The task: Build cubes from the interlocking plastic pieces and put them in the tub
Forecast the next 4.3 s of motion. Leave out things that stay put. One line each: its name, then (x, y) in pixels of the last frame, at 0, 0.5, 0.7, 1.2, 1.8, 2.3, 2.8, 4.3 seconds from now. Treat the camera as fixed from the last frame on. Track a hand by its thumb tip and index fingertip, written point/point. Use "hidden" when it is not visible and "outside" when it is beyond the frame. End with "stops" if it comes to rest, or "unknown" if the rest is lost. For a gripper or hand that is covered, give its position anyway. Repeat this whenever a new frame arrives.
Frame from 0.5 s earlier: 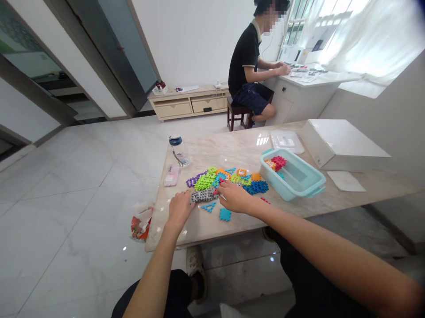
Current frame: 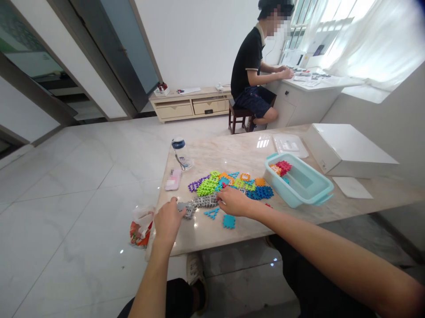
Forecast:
bunch of grey interlocking pieces: (198, 204) (211, 201) (207, 201) (208, 202) (209, 201) (208, 202) (209, 200) (217, 202)
left hand: (184, 208)/(178, 201) (213, 210)/(210, 195) (198, 210)/(196, 201) (191, 215)/(187, 209) (195, 214)/(194, 207) (198, 214)/(194, 207) (201, 212)/(198, 203) (220, 210)/(218, 196)
right hand: (221, 203)/(219, 203) (214, 201)/(213, 203) (225, 197)/(223, 197) (229, 200)/(229, 200) (232, 200)/(231, 200) (222, 205)/(222, 207) (220, 204)/(221, 205) (221, 201)/(221, 206)

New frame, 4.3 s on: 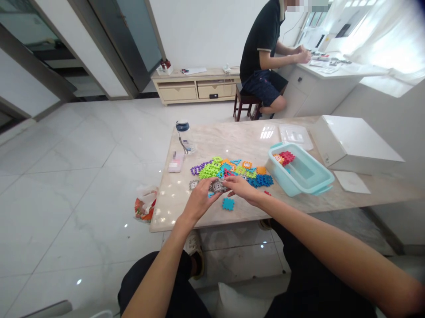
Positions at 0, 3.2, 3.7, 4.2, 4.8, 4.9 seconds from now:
bunch of grey interlocking pieces: (217, 185) (212, 182) (207, 180) (197, 177) (201, 180) (200, 180)
left hand: (220, 192)/(219, 180) (213, 180)/(208, 175) (207, 177)/(202, 173) (198, 175)/(193, 171) (198, 176)/(195, 174) (198, 177)/(195, 175)

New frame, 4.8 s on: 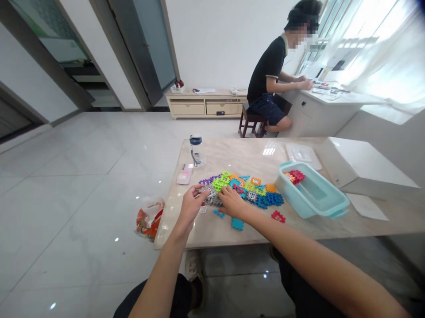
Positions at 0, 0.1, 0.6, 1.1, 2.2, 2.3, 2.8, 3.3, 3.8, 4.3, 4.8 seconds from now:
bunch of grey interlocking pieces: (211, 194) (210, 194) (208, 197) (222, 198) (237, 204) (236, 205) (235, 201) (230, 202) (194, 193) (196, 194) (202, 197)
left hand: (211, 189)/(206, 187) (211, 191)/(206, 188) (208, 193)/(203, 191) (222, 195)/(215, 191) (234, 185)/(243, 198) (234, 185)/(244, 197) (234, 190)/(241, 197) (230, 188)/(236, 194) (190, 184)/(199, 186) (192, 184)/(200, 185) (199, 185)/(207, 188)
right hand: (220, 210)/(219, 199) (220, 209)/(219, 197) (218, 206)/(219, 197) (226, 200)/(227, 189) (236, 215)/(233, 198) (235, 217)/(231, 199) (233, 212)/(230, 196) (233, 212)/(229, 192) (231, 209)/(230, 197) (226, 210)/(225, 198) (220, 198)/(221, 188)

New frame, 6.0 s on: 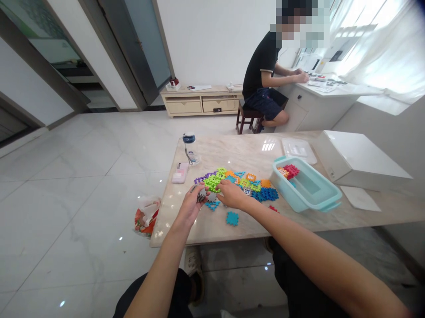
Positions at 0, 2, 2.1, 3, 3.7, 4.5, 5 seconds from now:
bunch of grey interlocking pieces: (203, 195) (207, 196) (204, 197) (188, 194) (189, 195) (230, 198) (227, 202)
left hand: (204, 186)/(203, 184) (210, 186)/(208, 185) (209, 185)/(208, 185) (185, 184)/(193, 186) (186, 184)/(192, 187) (230, 190)/(233, 190) (231, 193)/(233, 192)

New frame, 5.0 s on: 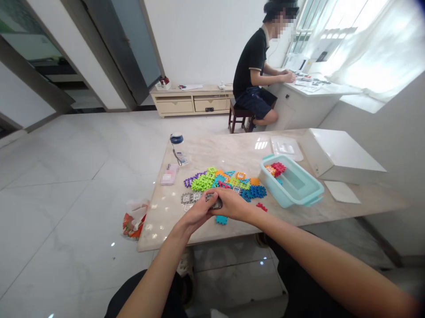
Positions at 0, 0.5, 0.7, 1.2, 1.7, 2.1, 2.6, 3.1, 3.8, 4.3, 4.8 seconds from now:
bunch of grey interlocking pieces: (214, 202) (208, 206) (211, 208) (210, 205) (201, 203) (171, 192) (173, 192) (171, 192) (184, 191) (221, 193) (219, 196)
left hand: (217, 194)/(221, 192) (211, 202)/(215, 198) (212, 203)/(217, 199) (211, 201)/(215, 199) (206, 201)/(209, 194) (170, 181)/(171, 182) (171, 181)/(174, 183) (170, 181)/(173, 183) (185, 181)/(187, 184) (219, 191)/(222, 191) (218, 191)/(222, 191)
right hand: (210, 212)/(203, 197) (205, 219)/(199, 201) (205, 219)/(199, 201) (204, 218)/(199, 199) (197, 214)/(187, 199) (204, 193)/(201, 191) (199, 203)/(196, 195) (196, 202)/(193, 196) (203, 202)/(201, 193) (226, 198)/(222, 185) (221, 205)/(216, 188)

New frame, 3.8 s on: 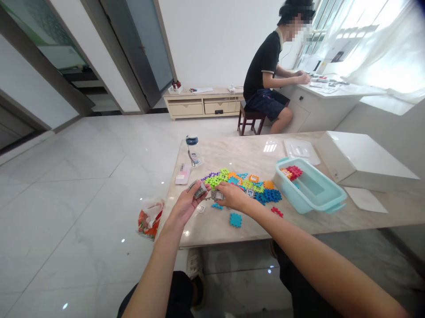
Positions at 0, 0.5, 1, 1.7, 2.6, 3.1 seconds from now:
bunch of grey interlocking pieces: (201, 191) (238, 194) (236, 197) (231, 203) (233, 205) (233, 198)
left hand: (202, 181)/(204, 184) (236, 192)/(238, 193) (236, 192)/(239, 193) (233, 201)/(236, 196) (237, 204)/(239, 197) (238, 201)/(239, 195)
right hand: (218, 203)/(216, 193) (242, 200)/(238, 186) (239, 207)/(233, 189) (228, 216)/(221, 197) (228, 215)/(220, 198) (229, 207)/(223, 192)

